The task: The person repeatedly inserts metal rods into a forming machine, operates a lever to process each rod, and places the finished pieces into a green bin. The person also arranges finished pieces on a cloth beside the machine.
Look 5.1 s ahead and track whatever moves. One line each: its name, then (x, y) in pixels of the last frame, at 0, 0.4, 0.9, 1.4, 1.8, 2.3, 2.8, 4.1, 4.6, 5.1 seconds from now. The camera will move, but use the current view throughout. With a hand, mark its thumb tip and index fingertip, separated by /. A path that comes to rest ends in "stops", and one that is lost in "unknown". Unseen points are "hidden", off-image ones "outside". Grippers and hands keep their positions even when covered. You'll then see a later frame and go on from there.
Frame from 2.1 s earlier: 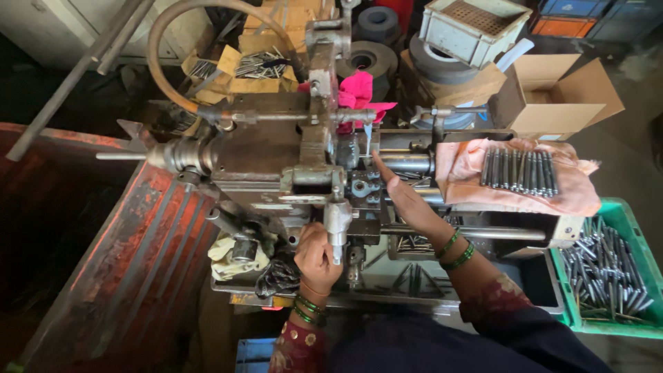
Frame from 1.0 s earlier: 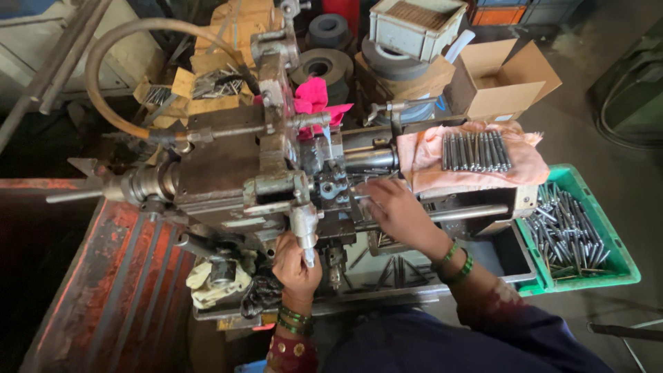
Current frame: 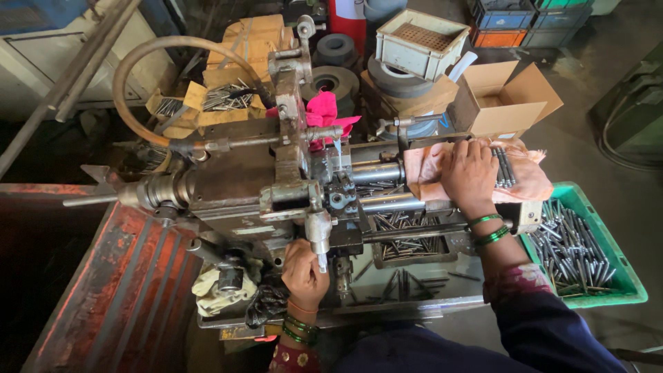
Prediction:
steel rod: hidden (420, 170) (361, 181) (365, 181) (366, 180) (368, 181) (370, 180) (372, 185) stops
left hand: (314, 250)/(316, 251) (315, 247)/(320, 246) (318, 241)/(319, 243) (319, 244)/(323, 237) (320, 247)/(327, 238) (322, 246)/(328, 237) (324, 245)/(327, 237) (320, 246)/(324, 240) stops
right hand: (446, 153)/(460, 150) (413, 173)/(414, 157) (348, 165)/(344, 164) (352, 161)/(348, 162) (353, 161)/(349, 162) (356, 163)/(352, 164) (358, 162)/(354, 163) (359, 166)/(354, 167) stops

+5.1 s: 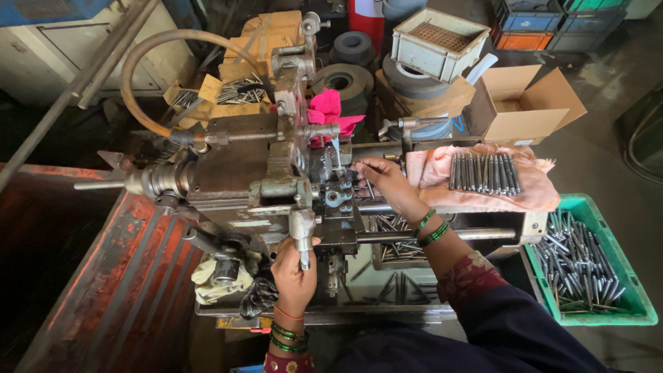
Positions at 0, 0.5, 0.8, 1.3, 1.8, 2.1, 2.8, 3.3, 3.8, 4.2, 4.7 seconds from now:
metal machine lever: (304, 249) (300, 249) (300, 248) (300, 247) (301, 245) (303, 252) (305, 264) (298, 266) stops
steel rod: (369, 186) (369, 189) (370, 189) (368, 188) (363, 190) (357, 174) hidden hidden (347, 158) (340, 157) (340, 159)
left hand: (309, 246)/(313, 240) (305, 248)/(309, 240) (306, 247)/(310, 241) (305, 246)/(309, 241) (300, 245)/(305, 243) (297, 246)/(298, 253) (309, 242)/(302, 241) (301, 239)/(295, 236) (299, 236)/(297, 230) stops
right hand: (357, 166)/(351, 167) (356, 167)/(350, 170) (356, 167)/(349, 170) (355, 167)/(348, 166) (348, 169)/(343, 173) (338, 173)/(339, 175) (333, 165)/(336, 163) (338, 162)/(344, 163) (369, 152)/(361, 150) (364, 155)/(356, 152) (364, 155)/(356, 151)

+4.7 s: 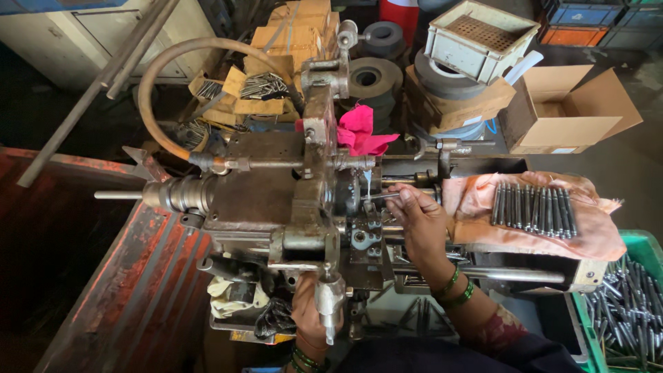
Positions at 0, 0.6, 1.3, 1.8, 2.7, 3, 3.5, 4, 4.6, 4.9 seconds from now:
steel rod: (380, 196) (369, 193) (359, 198) (356, 206) (357, 213) (358, 212) hidden hidden hidden hidden
left hand: (334, 287)/(333, 280) (337, 289)/(326, 286) (329, 288)/(323, 282) (320, 294)/(319, 300) (317, 303)/(320, 302) (317, 302)/(318, 302) (325, 301)/(317, 310) (325, 300)/(321, 306) (331, 301)/(326, 305) (329, 302)/(330, 303)
right hand: (407, 194)/(399, 189) (391, 205)/(380, 183) (380, 222)/(368, 191) (378, 237)/(368, 202) (380, 242)/(368, 207) (382, 243)/(369, 209) (470, 227)/(463, 214) (553, 203)/(564, 205) (563, 201)/(573, 212) (565, 202)/(571, 212)

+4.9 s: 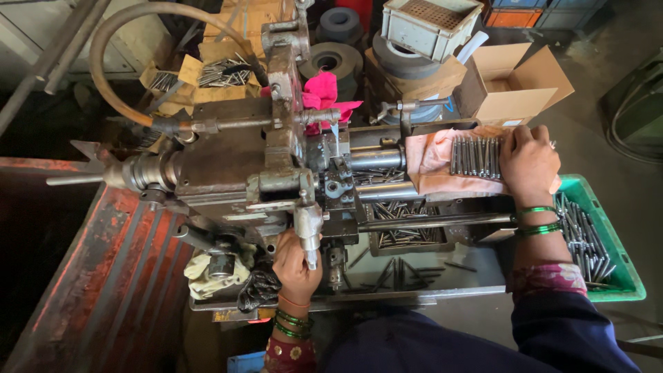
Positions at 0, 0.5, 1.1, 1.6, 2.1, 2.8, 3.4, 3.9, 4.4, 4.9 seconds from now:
metal machine lever: (310, 247) (309, 246) (311, 246) (314, 245) (313, 246) (305, 251) (294, 248) (287, 260) stops
right hand: (510, 132)/(515, 142) (515, 133)/(526, 143) (541, 130)/(545, 157) (519, 144)/(528, 165) (515, 150)/(520, 159) (527, 144)/(530, 152) (526, 145)/(531, 150) (525, 146)/(533, 148) (525, 146)/(533, 157) (524, 146)/(533, 161)

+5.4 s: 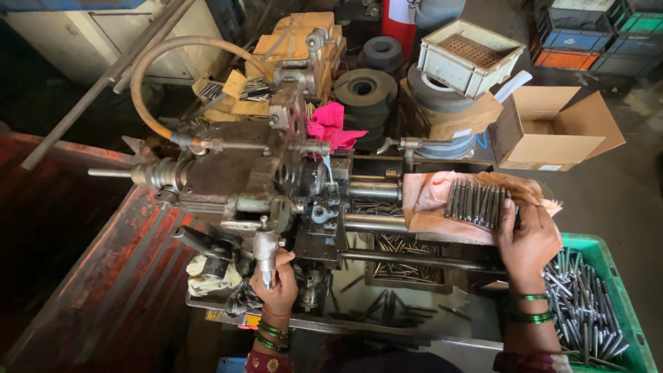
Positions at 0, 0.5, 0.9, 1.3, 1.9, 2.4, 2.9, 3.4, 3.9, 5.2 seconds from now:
metal machine lever: (266, 267) (267, 266) (261, 268) (257, 269) (264, 265) (274, 264) (280, 270) (283, 283) (281, 289) (284, 284)
right hand: (508, 200)/(516, 211) (508, 201)/(515, 210) (516, 201)/(521, 207) (520, 204)/(525, 220) (534, 208)/(533, 195) (441, 196)/(439, 181) (346, 188)/(350, 180) (334, 182)/(342, 183) (341, 186)/(337, 183) (371, 182)/(362, 177)

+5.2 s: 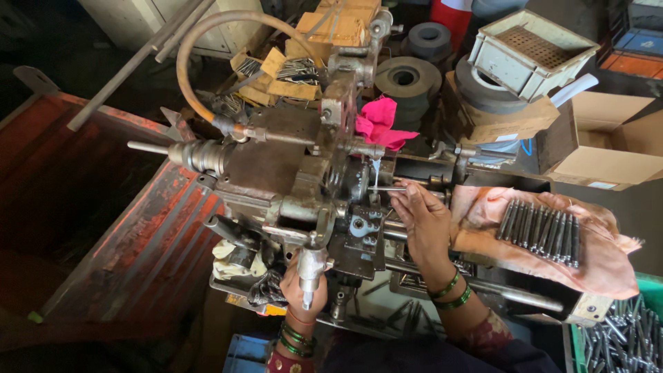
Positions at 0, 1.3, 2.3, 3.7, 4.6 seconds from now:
metal machine lever: (309, 287) (306, 282) (300, 272) (304, 269) (307, 265)
right hand: (414, 190)/(405, 183) (395, 218)/(384, 190) (404, 220)/(385, 191) (404, 221)/(386, 192) (398, 222)/(385, 193)

